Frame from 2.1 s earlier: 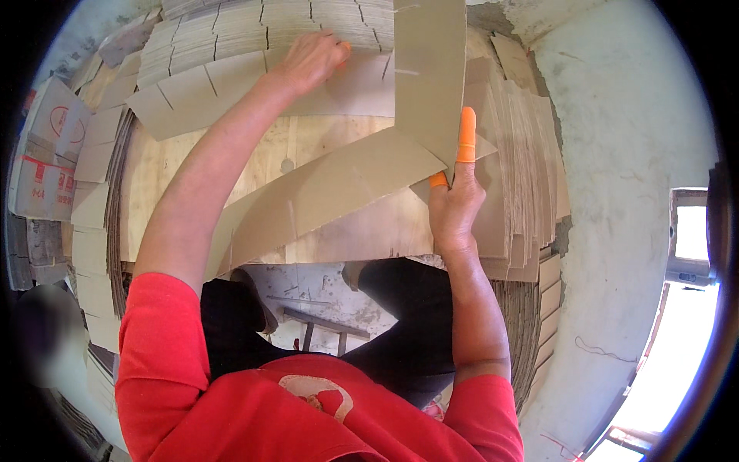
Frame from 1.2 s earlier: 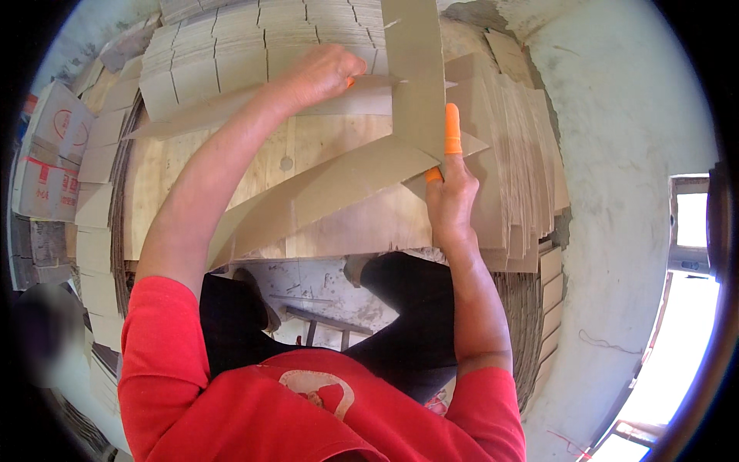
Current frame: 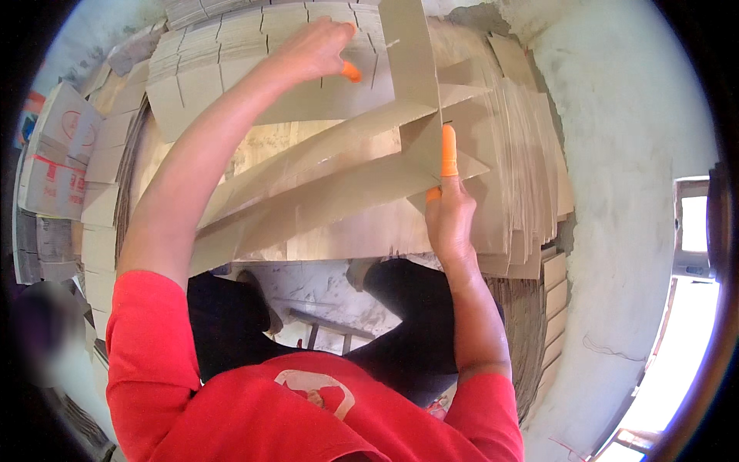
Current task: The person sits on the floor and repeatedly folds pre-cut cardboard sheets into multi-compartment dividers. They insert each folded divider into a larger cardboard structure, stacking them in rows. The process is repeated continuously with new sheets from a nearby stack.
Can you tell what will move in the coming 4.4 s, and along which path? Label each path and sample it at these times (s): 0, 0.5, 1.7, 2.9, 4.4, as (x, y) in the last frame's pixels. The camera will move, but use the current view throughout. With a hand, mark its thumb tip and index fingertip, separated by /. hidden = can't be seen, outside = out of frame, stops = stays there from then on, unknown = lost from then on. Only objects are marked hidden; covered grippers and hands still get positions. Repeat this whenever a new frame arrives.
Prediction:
cardboard divider grid: (416, 139) (410, 134) (398, 161) (328, 206) (231, 217)
long slotted cardboard strip: (306, 152) (321, 140) (298, 190) (250, 203) (250, 203)
long slotted cardboard strip: (248, 81) (254, 89) (249, 112) (231, 165) (231, 165)
short slotted cardboard sheet: hidden hidden (468, 153) (477, 150) (330, 191)
left hand: (354, 76)/(341, 45) (329, 61)/(337, 50) (333, 91)/(334, 81) (273, 248)/(257, 207) (295, 230)/(297, 219)
right hand: (440, 192)/(448, 141) (437, 192)/(442, 143) (440, 237)/(435, 185) (510, 182)/(519, 188) (379, 223)/(379, 164)

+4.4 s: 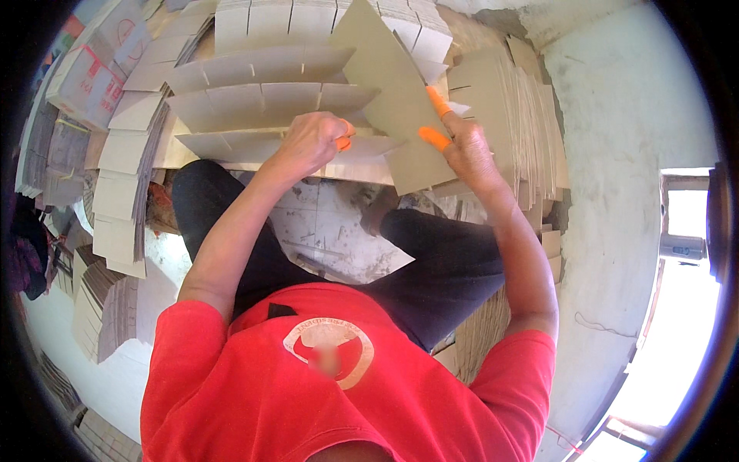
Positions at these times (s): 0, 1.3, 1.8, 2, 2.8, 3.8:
cardboard divider grid: (300, 110) (341, 105) (366, 108) (366, 108) (270, 109) (273, 105)
long slotted cardboard strip: (260, 67) (289, 73) hidden hidden hidden hidden
short slotted cardboard sheet: (395, 98) (383, 111) (386, 113) (386, 113) hidden hidden
short slotted cardboard sheet: (479, 104) (479, 104) (479, 104) (491, 111) (366, 84) (326, 85)
left hand: (345, 142)/(347, 133) (328, 53)/(339, 47) (318, 65)/(315, 39) (301, 97)/(296, 71) (310, 148)/(312, 136) (310, 140)/(318, 136)
right hand: (424, 135)/(432, 87) (409, 164)/(405, 115) (505, 149)/(518, 136) (504, 152)/(518, 142) (419, 120)/(440, 59) (386, 128)/(383, 76)

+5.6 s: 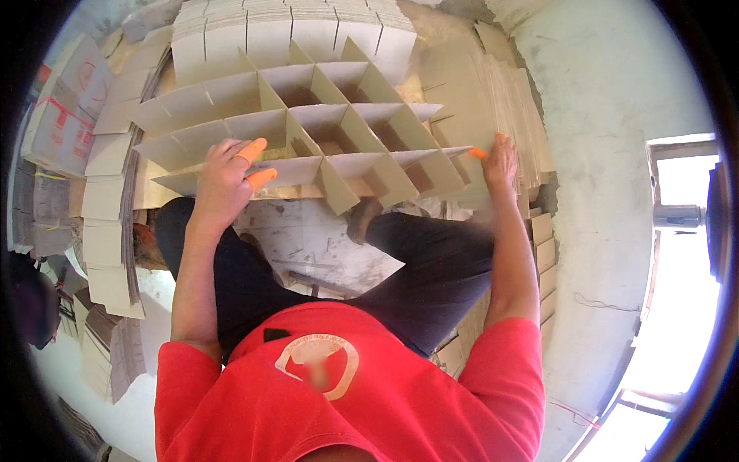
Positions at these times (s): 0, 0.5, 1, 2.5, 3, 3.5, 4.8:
cardboard divider grid: (312, 129) (312, 129) (212, 138) (280, 125) (281, 129) (287, 137) (232, 142)
short slotted cardboard sheet: (464, 115) (504, 44) (232, 118) (231, 128) (245, 138) (252, 155) hidden
short slotted cardboard sheet: hidden hidden (432, 112) (432, 112) (432, 112) (432, 112) (275, 73)
left hand: (268, 173)/(261, 143) (224, 176)/(215, 152) (228, 172)/(226, 165) (233, 164)/(232, 154) (232, 159)/(232, 151) (253, 183)/(260, 131) (189, 179)/(183, 162)
right hand: (483, 149)/(498, 138) (506, 95)/(529, 88) (296, 124)/(292, 55) (277, 157)/(260, 117) (276, 168)/(265, 141) (478, 116)/(503, 104) (313, 84)/(330, 9)

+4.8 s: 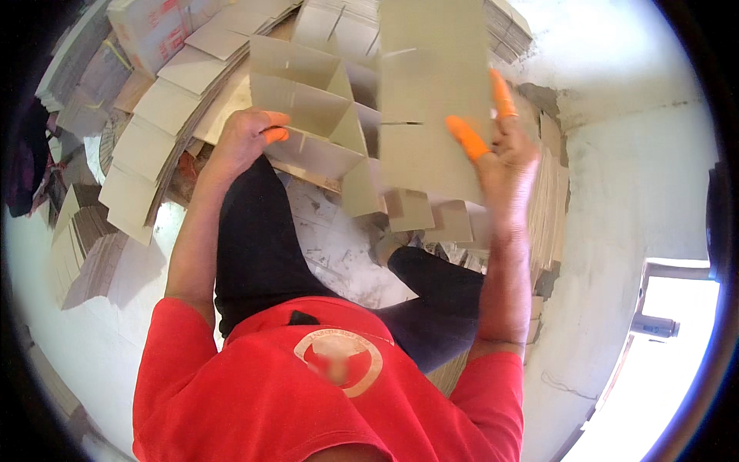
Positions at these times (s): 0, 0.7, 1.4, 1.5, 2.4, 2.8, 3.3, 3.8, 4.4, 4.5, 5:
cardboard divider grid: (341, 127) (384, 167) (374, 126) (374, 126) (350, 131) (345, 135) (365, 88) (169, 94) (199, 64) stops
short slotted cardboard sheet: (430, 98) (335, 97) (307, 99) (307, 99) (302, 119) hidden hidden hidden hidden hidden hidden
short slotted cardboard sheet: hidden hidden hidden hidden (511, 190) (511, 190) (511, 190) (511, 190) (511, 190) (520, 193) (555, 140)
left hand: (281, 137)/(283, 119) (286, 131)/(290, 120) (290, 127)/(293, 115) (290, 127)/(293, 115) (285, 134)/(293, 99) (303, 105)/(331, 72) (280, 89)/(289, 74) (175, 106)/(174, 96) (248, 101)/(237, 95) (274, 101)/(266, 90) (433, 88)/(442, 68)
right hand: (460, 126)/(499, 81) (353, 111)/(370, 63) (319, 117)/(328, 101) (319, 116)/(326, 98) (355, 99)/(378, 89) (371, 165)/(389, 153) (456, 133)/(467, 92) (506, 178)/(516, 162) (518, 221)/(529, 217) (521, 220)/(532, 219) (534, 180)/(550, 179)

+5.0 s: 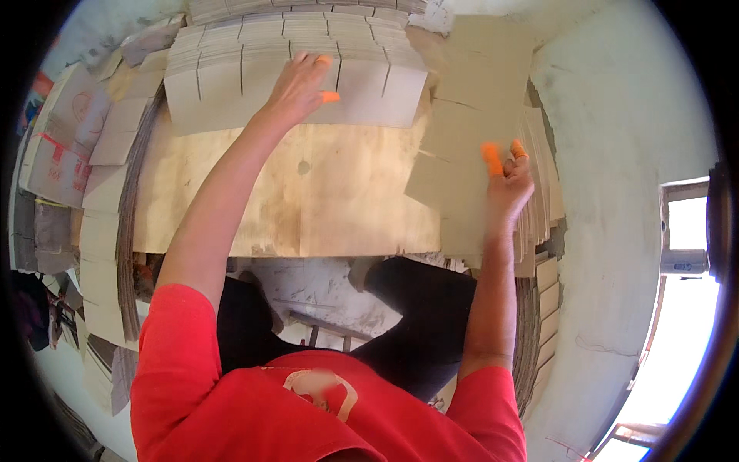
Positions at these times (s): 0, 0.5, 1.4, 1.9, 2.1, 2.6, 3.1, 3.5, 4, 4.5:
short slotted cardboard sheet: (473, 115) (448, 90) (454, 114) (452, 122) (444, 117) (435, 116) (433, 101) (426, 89) (430, 95) (442, 104)
long slotted cardboard strip: (289, 95) (283, 92) (281, 141) (283, 151) (278, 156) (280, 161) (327, 161) (346, 171) (343, 182) (346, 191)
long slotted cardboard strip: hidden hidden (297, 91) (297, 91) (297, 91) (297, 91) (297, 91) (272, 89) (270, 100) (275, 106)
left hand: (325, 93)/(325, 64) (338, 71)/(342, 58) (351, 130)/(352, 131) (371, 146)/(372, 145) (366, 145)/(367, 143) (367, 151)/(367, 147) (375, 108)/(369, 76) (347, 72)/(354, 59) (348, 82)/(352, 82) (353, 88)/(355, 87)
right hand: (489, 152)/(511, 142) (466, 134)/(491, 119) (466, 138)/(493, 113) (452, 138)/(478, 110) (443, 149)/(479, 106) (436, 162)/(471, 113) (431, 170)/(456, 126) (435, 173)/(458, 120) (431, 172)/(458, 125) (435, 181)/(461, 136)

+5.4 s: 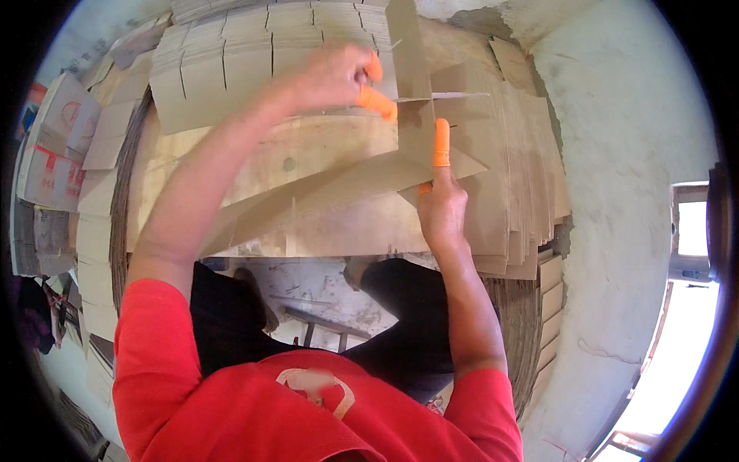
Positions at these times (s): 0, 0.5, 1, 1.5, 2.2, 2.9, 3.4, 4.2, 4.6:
short slotted cardboard sheet: (416, 104) (406, 100) (409, 101) (409, 105) (412, 121) (382, 169) (391, 177) stops
long slotted cardboard strip: (323, 193) (331, 186) (327, 191) (330, 197) (317, 221) (286, 245) (288, 247) (288, 247) (272, 242)
long slotted cardboard strip: (283, 115) (318, 131) (313, 132) (317, 137) (302, 159) (277, 194) (260, 202) stops
long slotted cardboard strip: (254, 72) (254, 72) (248, 84) (250, 86) (258, 88) (234, 148) (243, 152) stops
short slotted cardboard sheet: (479, 162) (479, 162) (479, 162) (479, 162) (479, 162) (479, 162) (479, 162) (477, 144) (479, 165)
left hand: (379, 105)/(367, 82) (332, 69)/(338, 42) (330, 63)/(333, 56) (335, 50)/(335, 51) (341, 60)/(342, 63) (316, 117)/(307, 110) (310, 124)/(305, 88) (281, 247)/(271, 207) (283, 232)/(280, 219)
right hand: (431, 187)/(438, 135) (429, 190)/(438, 137) (431, 194)/(441, 140) (432, 197)/(442, 145) (437, 214)/(440, 162) (429, 235)/(416, 181) (464, 202)/(483, 164) (506, 171)/(516, 183) (528, 163)/(558, 125)

